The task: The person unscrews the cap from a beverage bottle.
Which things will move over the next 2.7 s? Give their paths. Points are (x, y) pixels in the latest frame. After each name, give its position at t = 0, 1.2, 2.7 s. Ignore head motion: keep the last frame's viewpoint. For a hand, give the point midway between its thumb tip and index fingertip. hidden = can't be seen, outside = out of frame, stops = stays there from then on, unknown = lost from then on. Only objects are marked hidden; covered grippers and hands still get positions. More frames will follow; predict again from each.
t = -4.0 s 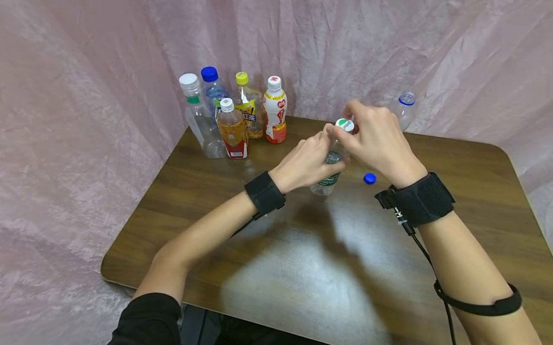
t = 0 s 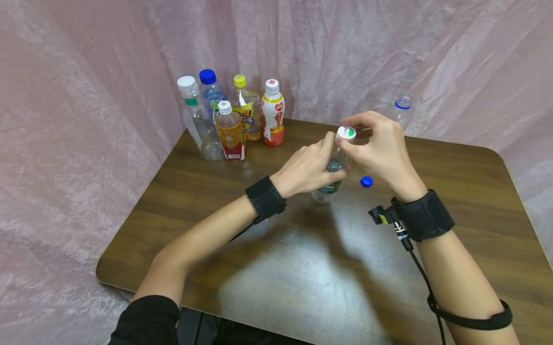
clear bottle with green label: (332, 172) (334, 171) (343, 173)
white cap with green logo: (347, 133) (347, 133) (372, 130)
left hand: (338, 159) (340, 157) (352, 158)
right hand: (339, 132) (339, 132) (363, 128)

